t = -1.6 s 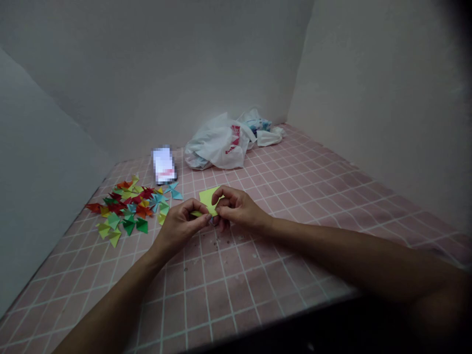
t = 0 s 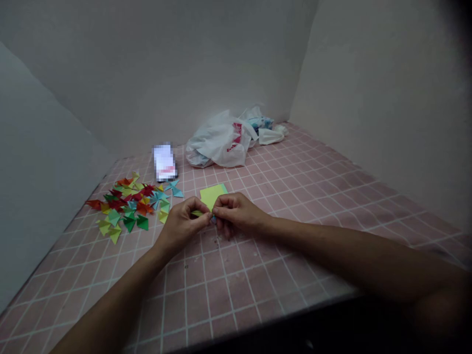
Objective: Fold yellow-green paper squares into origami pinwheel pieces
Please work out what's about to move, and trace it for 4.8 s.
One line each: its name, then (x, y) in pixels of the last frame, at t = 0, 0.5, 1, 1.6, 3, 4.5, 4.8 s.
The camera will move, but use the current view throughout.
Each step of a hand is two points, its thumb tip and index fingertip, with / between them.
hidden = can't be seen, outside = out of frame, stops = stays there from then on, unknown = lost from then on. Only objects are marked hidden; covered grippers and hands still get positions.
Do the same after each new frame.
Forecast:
folded yellow-green origami paper: (209, 212) (209, 212) (210, 207) (208, 206) (208, 206) (211, 211) (210, 203)
left hand: (213, 214)/(207, 216) (212, 213)/(205, 214) (209, 202)/(207, 199) (213, 207)/(209, 209) (207, 201)/(206, 214) (212, 203)/(208, 218) (210, 203)/(208, 206)
right hand: (209, 212)/(216, 217) (207, 213)/(216, 216) (210, 204)/(217, 212) (212, 203)/(219, 211) (209, 208)/(214, 217) (209, 206)/(217, 214) (211, 204)/(216, 208)

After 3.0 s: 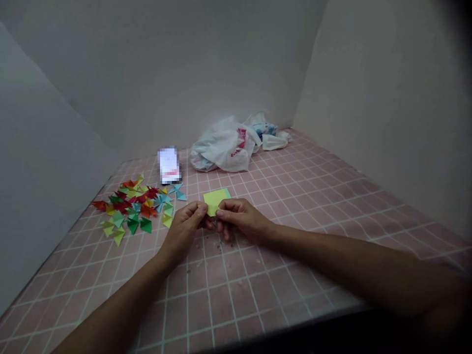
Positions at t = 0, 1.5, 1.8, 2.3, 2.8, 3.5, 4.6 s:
left hand: (212, 205)/(210, 219) (216, 207)/(212, 222) (215, 208)/(212, 211) (211, 211)/(209, 209) (212, 212)/(211, 211) (208, 211)/(211, 211) (218, 212)/(215, 216)
right hand: (214, 212)/(218, 221) (214, 210)/(221, 218) (216, 208)/(220, 212) (216, 211)/(217, 214) (217, 211)/(216, 213) (220, 210)/(216, 212) (216, 210)/(222, 212)

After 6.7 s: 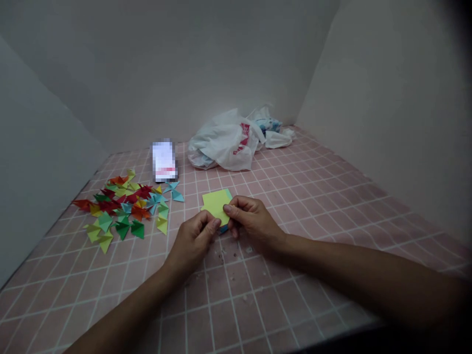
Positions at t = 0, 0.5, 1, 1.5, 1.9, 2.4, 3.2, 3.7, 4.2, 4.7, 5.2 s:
left hand: (220, 219)/(214, 233) (222, 218)/(216, 230) (218, 216)/(215, 224) (214, 214)/(208, 217) (219, 217)/(215, 227) (219, 217)/(215, 224) (220, 218)/(213, 214) (221, 220)/(217, 224) (223, 224)/(217, 222) (221, 219)/(211, 217) (220, 219)/(211, 215)
right hand: (223, 206)/(231, 218) (221, 211)/(227, 224) (223, 206)/(233, 223) (219, 211)/(222, 214) (218, 215)/(225, 217) (219, 216)/(222, 211) (219, 218)/(222, 212) (218, 220)/(224, 221) (220, 217)/(224, 219) (219, 219)/(223, 212) (221, 217)/(224, 210)

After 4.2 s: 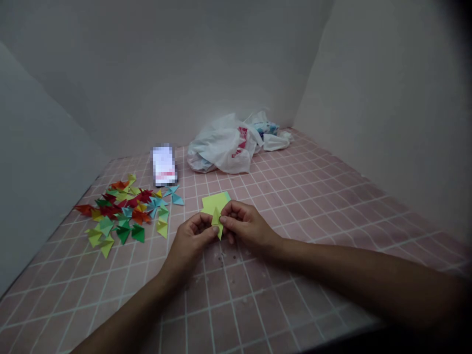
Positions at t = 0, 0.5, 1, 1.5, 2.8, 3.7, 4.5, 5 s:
left hand: (222, 226)/(216, 224) (219, 222)/(210, 220) (218, 221)/(210, 218) (216, 221)/(209, 219) (217, 222)/(212, 218) (214, 217)/(212, 221) (214, 218)/(208, 219) (215, 217)/(208, 218)
right hand: (219, 220)/(223, 222) (218, 222)/(222, 214) (220, 220)/(223, 213) (218, 220)/(222, 213) (217, 222)/(218, 218) (217, 224)/(214, 213) (213, 232)/(211, 215) (214, 227)/(210, 214)

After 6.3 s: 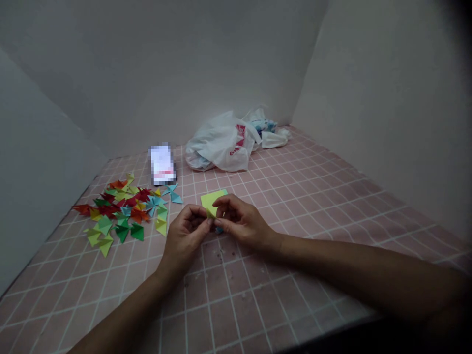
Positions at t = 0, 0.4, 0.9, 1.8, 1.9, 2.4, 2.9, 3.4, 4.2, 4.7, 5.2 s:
left hand: (217, 219)/(209, 217) (220, 222)/(211, 216) (215, 221)/(208, 215) (218, 218)/(211, 219) (215, 217)/(211, 219) (211, 214)/(208, 221) (206, 210)/(200, 214) (210, 213)/(202, 214) (208, 212)/(200, 215) (211, 215)/(202, 215) (213, 217)/(212, 217)
right hand: (213, 223)/(213, 210) (220, 220)/(215, 223) (222, 219)/(216, 222) (218, 219)/(219, 223) (219, 218)/(221, 223) (216, 212)/(223, 227) (216, 221)/(220, 219) (218, 218)/(220, 220) (219, 219)/(220, 221) stops

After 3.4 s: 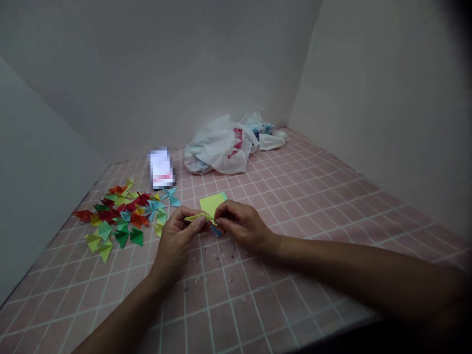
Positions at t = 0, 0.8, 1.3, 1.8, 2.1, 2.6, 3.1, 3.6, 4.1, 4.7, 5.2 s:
folded yellow-green origami paper: (204, 217) (202, 218) (205, 219) (206, 221) (205, 220) (208, 223) (208, 223) (211, 223) (211, 217) (212, 222) (214, 221)
left hand: (207, 217)/(200, 218) (206, 216)/(198, 219) (209, 218)/(201, 219) (211, 220)/(210, 221) (207, 217)/(205, 219) (212, 221)/(210, 224) (208, 218)/(207, 220) (211, 220)/(208, 227) (204, 213)/(206, 215) (210, 222)/(205, 209) (212, 225)/(208, 216)

